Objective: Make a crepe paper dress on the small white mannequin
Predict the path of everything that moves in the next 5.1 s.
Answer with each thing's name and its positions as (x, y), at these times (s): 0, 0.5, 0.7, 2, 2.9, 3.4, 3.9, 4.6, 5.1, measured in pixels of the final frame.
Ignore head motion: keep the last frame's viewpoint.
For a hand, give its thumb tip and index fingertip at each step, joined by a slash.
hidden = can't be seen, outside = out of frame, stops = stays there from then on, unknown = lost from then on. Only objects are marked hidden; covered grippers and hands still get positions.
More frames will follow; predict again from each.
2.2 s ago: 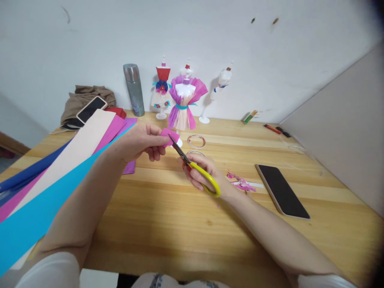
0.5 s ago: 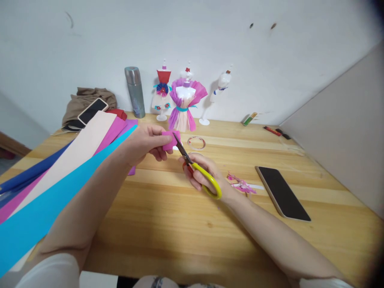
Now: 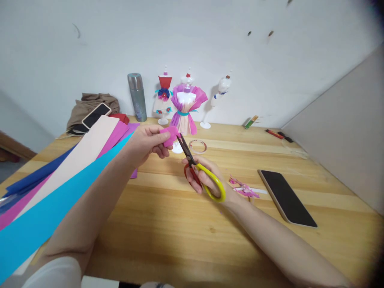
yellow-handled scissors: (197, 166) (214, 154) (211, 156) (206, 157) (206, 158) (205, 158) (208, 158) (207, 163) (206, 165)
small folded magenta crepe paper piece: (170, 137) (185, 150) (192, 160) (192, 166) (191, 162) (190, 162) (192, 164) (178, 144) (173, 138)
left hand: (177, 139)/(170, 143) (193, 154)/(183, 158) (201, 165)/(189, 168) (200, 168)/(187, 172) (199, 164)/(187, 166) (198, 167)/(189, 169) (200, 169)/(187, 171) (184, 146)/(178, 151) (180, 138)/(174, 145)
right hand: (196, 173)/(182, 166) (196, 163)/(202, 148) (196, 168)/(200, 149) (192, 173)/(193, 153) (191, 166)/(196, 151) (191, 167)/(195, 149) (193, 169)/(197, 150) unknown

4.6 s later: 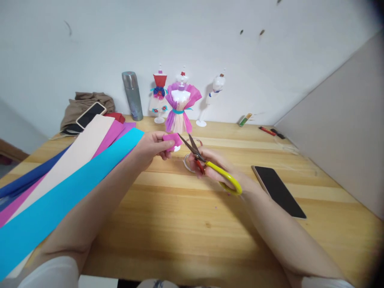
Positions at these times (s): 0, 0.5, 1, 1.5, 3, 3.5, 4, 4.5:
left hand: (179, 144)/(174, 149) (175, 136)/(169, 143) (179, 143)/(175, 149) (181, 147)/(176, 154) (184, 148)/(176, 155) (180, 148)/(175, 155) (178, 149)/(173, 155) (176, 146)/(171, 154)

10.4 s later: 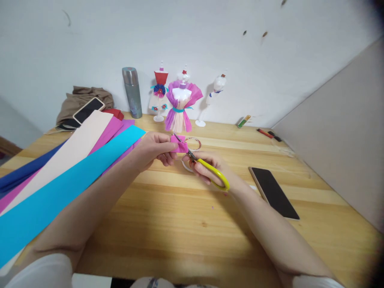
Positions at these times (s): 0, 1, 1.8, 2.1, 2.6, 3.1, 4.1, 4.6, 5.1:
right hand: (191, 164)/(182, 163) (191, 165)/(182, 164) (190, 167)/(184, 167) (191, 167)/(186, 168) (192, 167)/(182, 167) (192, 167)/(186, 169) (190, 171)/(189, 171) (189, 170)/(190, 172) (188, 171)/(187, 170)

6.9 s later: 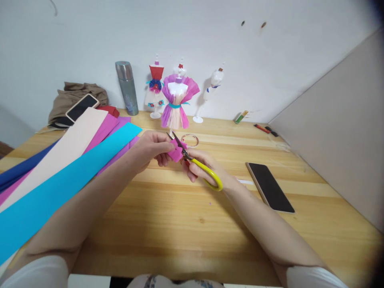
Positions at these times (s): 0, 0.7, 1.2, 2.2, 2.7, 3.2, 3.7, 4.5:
small folded magenta crepe paper piece: (176, 150) (176, 150) (175, 150) (170, 148) (170, 148) (169, 146) (168, 145) (170, 141)
left hand: (177, 148)/(173, 154) (175, 150)/(174, 156) (176, 149)/(173, 155) (175, 144)/(169, 151) (175, 143)/(169, 151) (175, 142)/(168, 149) (173, 140)/(167, 147) (177, 141)/(170, 149)

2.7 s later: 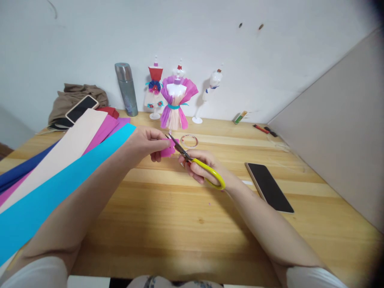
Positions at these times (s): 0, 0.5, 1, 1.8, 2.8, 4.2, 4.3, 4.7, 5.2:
small folded magenta crepe paper piece: (169, 148) (168, 146) (166, 145) (168, 141) (166, 140) stops

